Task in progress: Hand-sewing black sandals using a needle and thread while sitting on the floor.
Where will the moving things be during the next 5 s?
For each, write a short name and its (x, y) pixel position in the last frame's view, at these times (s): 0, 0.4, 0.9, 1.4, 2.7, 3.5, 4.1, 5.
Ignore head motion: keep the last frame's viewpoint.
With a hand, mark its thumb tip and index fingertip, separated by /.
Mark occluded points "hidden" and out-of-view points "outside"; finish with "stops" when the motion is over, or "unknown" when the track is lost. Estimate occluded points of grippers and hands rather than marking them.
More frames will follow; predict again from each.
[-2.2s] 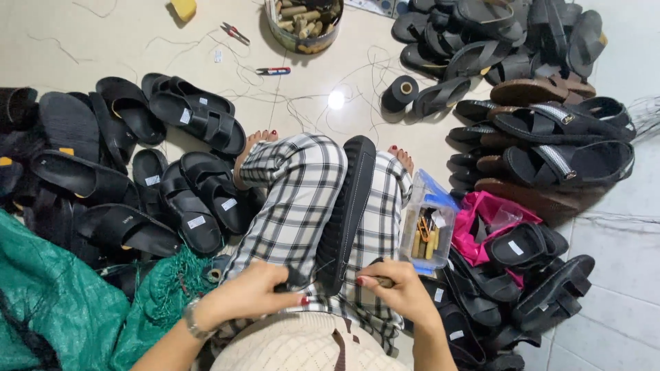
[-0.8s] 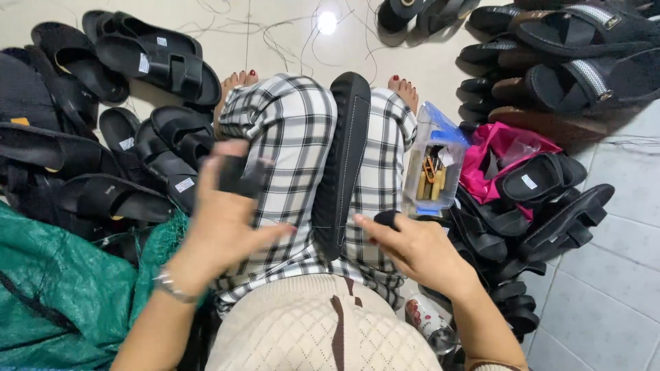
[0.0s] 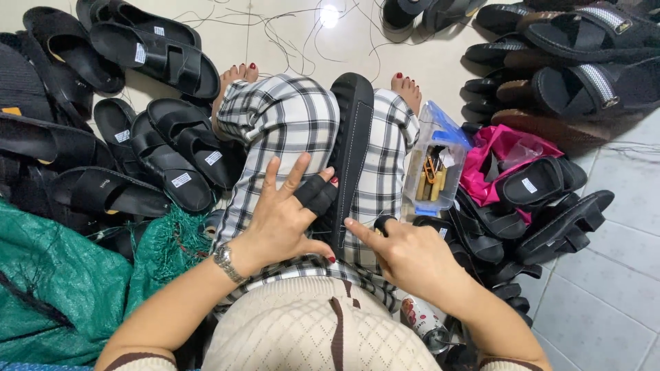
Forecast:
black sandal with ribbed sole and white stitching: (345, 165) (348, 166) (347, 174) (347, 174) (350, 177) (347, 171) stops
wooden-handled sewing awl: (373, 231) (367, 229) (363, 230) (360, 229) (376, 257) (385, 246) (369, 246) (391, 240)
thin black sewing thread: hidden hidden (325, 235) (336, 225) (328, 252) (336, 231) (341, 237) (345, 231)
left hand: (333, 260)/(337, 183) (331, 258)/(338, 188) (324, 250)/(310, 226) (329, 244)/(328, 229) (342, 264)/(321, 244) (337, 269)/(320, 207) (348, 270)/(333, 207) (343, 267)/(321, 199)
right hand: (377, 240)/(347, 222) (365, 237)/(346, 228) (366, 235)/(360, 227) (367, 234)/(358, 225) (380, 242)/(370, 235) (362, 244)/(363, 221) (356, 242)/(353, 241) (375, 238)/(373, 231)

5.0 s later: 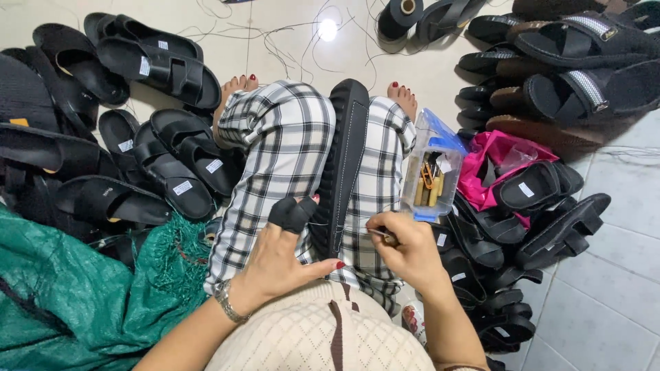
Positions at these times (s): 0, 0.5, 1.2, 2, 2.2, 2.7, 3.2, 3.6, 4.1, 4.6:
wooden-handled sewing awl: (386, 236) (379, 237) (387, 235) (409, 196) (348, 216) (429, 235) (391, 233) (371, 225) (369, 224) (356, 225)
thin black sewing thread: (340, 228) (335, 224) (336, 227) (332, 228) (310, 227) (328, 232) (319, 229) (320, 224) stops
left hand: (340, 263)/(316, 198) (331, 252)/(321, 207) (308, 261)/(283, 265) (270, 272)/(282, 260) (278, 268)/(277, 254) (157, 250)/(141, 254) (82, 200)/(46, 211) (313, 258)/(316, 169) (332, 259)/(332, 186) (331, 259)/(331, 187)
right hand: (370, 234)/(367, 228) (379, 234)/(362, 217) (370, 241)/(365, 227) (389, 189)/(386, 179) (331, 215)/(359, 157) (409, 236)/(404, 215) (392, 240)/(375, 213) (378, 239)/(351, 213) (379, 239)/(347, 217) (356, 230)/(341, 220)

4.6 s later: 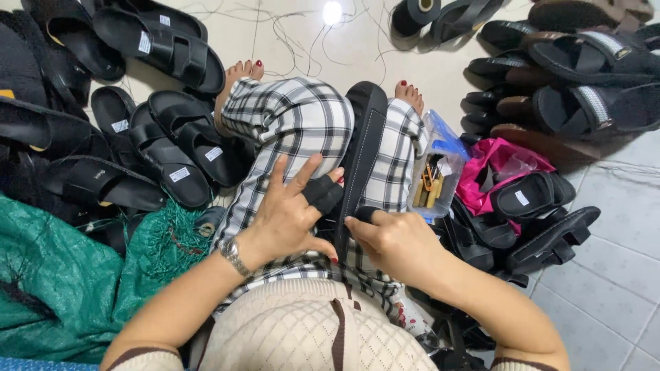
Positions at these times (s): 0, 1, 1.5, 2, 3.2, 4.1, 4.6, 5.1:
wooden-handled sewing awl: (363, 229) (360, 223) (365, 234) (380, 239) (381, 240) (380, 226) (375, 222) (363, 224)
thin black sewing thread: (328, 223) (327, 216) (336, 228) (342, 233) (338, 227) (325, 223) (328, 222) (331, 219)
left hand: (335, 261)/(340, 188) (311, 227)/(310, 217) (340, 256)/(324, 239) (342, 266)/(325, 204) (302, 260)/(281, 260) (235, 185)/(216, 154) (325, 252)/(340, 174) (334, 253)/(340, 178)
right hand: (362, 233)/(348, 222) (360, 231)/(355, 214) (374, 252)/(353, 220) (358, 244)/(357, 241) (367, 244)/(364, 225) (382, 236)/(363, 209) (380, 233)/(356, 210) (364, 228)/(347, 216)

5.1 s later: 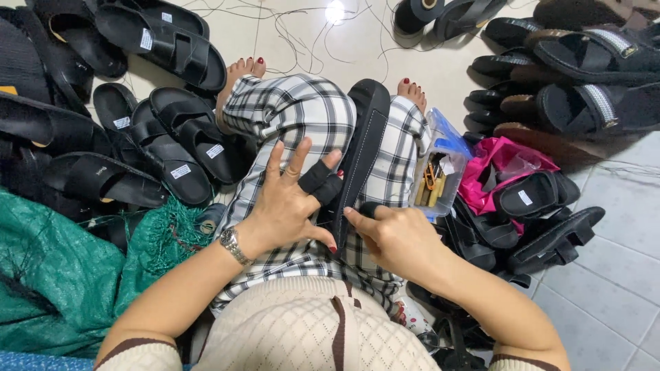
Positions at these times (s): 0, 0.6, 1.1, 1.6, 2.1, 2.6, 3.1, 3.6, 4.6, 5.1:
black sandal with ribbed sole and white stitching: (358, 167) (358, 168) (359, 167) (353, 165) (354, 171) (354, 171) (357, 174) (352, 186) stops
wooden-handled sewing awl: (365, 222) (363, 216) (421, 260) (380, 244) (506, 218) (419, 213) (363, 208) (387, 232) (379, 240) (364, 239)
thin black sewing thread: (333, 217) (336, 213) (337, 215) (343, 218) (343, 213) (354, 212) (329, 206) (327, 218) (323, 240) (323, 240)
left hand: (335, 251)/(342, 176) (330, 224)/(329, 208) (328, 243)/(313, 210) (343, 245)/(326, 204) (220, 188)/(207, 200) (340, 242)/(315, 245) (343, 258)/(314, 242) (337, 274)/(322, 263) (327, 271)/(340, 187) (324, 263)/(337, 193)
right hand: (366, 226)/(349, 214) (365, 223)/(366, 217) (403, 265)/(400, 225) (384, 245)/(375, 233) (495, 200)/(495, 185) (400, 219)/(395, 226) (350, 201)/(378, 161) (371, 236)/(378, 189) (381, 251)/(352, 232) (371, 255)/(348, 231)

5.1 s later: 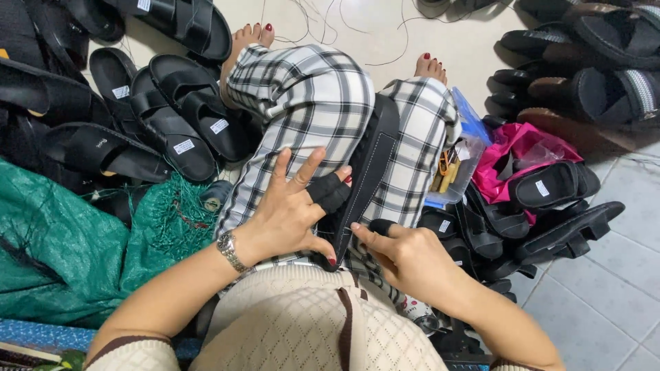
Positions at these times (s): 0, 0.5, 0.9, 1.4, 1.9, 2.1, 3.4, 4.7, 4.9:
wooden-handled sewing awl: (373, 236) (367, 239) (369, 238) (371, 242) (396, 250) (430, 279) (452, 231) (388, 219) (380, 220)
thin black sewing thread: (328, 233) (330, 232) (331, 230) (333, 229) (344, 233) (338, 230) (343, 225) hidden hidden
left hand: (330, 258)/(348, 186) (332, 265)/(346, 187) (313, 256)/(322, 245) (341, 254)/(316, 235) (350, 259)/(331, 195) (341, 265)/(327, 199) (263, 203)/(258, 214) (351, 271)/(315, 252) (343, 270)/(311, 257)
right hand: (380, 253)/(357, 227) (368, 245)/(354, 233) (372, 237)/(354, 210) (381, 255)/(354, 227) (418, 281)/(385, 237) (414, 282)/(403, 242) (452, 216)/(453, 229) (364, 203)/(362, 212) (359, 202)/(358, 212)

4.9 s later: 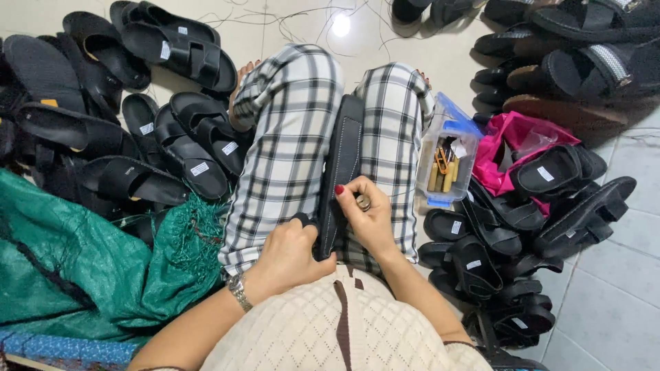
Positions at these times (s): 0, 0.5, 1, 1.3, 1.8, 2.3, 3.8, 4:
wooden-handled sewing awl: (362, 202) (380, 213) (362, 221) (363, 217) (352, 217) (354, 216) (357, 236) (516, 200)
thin black sewing thread: hidden (337, 224) (319, 222) (319, 222) hidden hidden (327, 221) (429, 198)
left hand: (337, 259)/(306, 251) (300, 269)/(276, 270) (319, 251)/(320, 169) (322, 252)/(325, 170) (324, 248)/(329, 171) (308, 239)/(317, 237) (314, 222)/(294, 240) (211, 188)/(199, 202)
right hand: (340, 188)/(341, 197) (363, 212)/(361, 209) (369, 237)/(343, 211) (370, 232)/(341, 208) (364, 234)/(339, 207) (361, 223)/(349, 210) (365, 222)/(355, 213) (504, 182)/(506, 167)

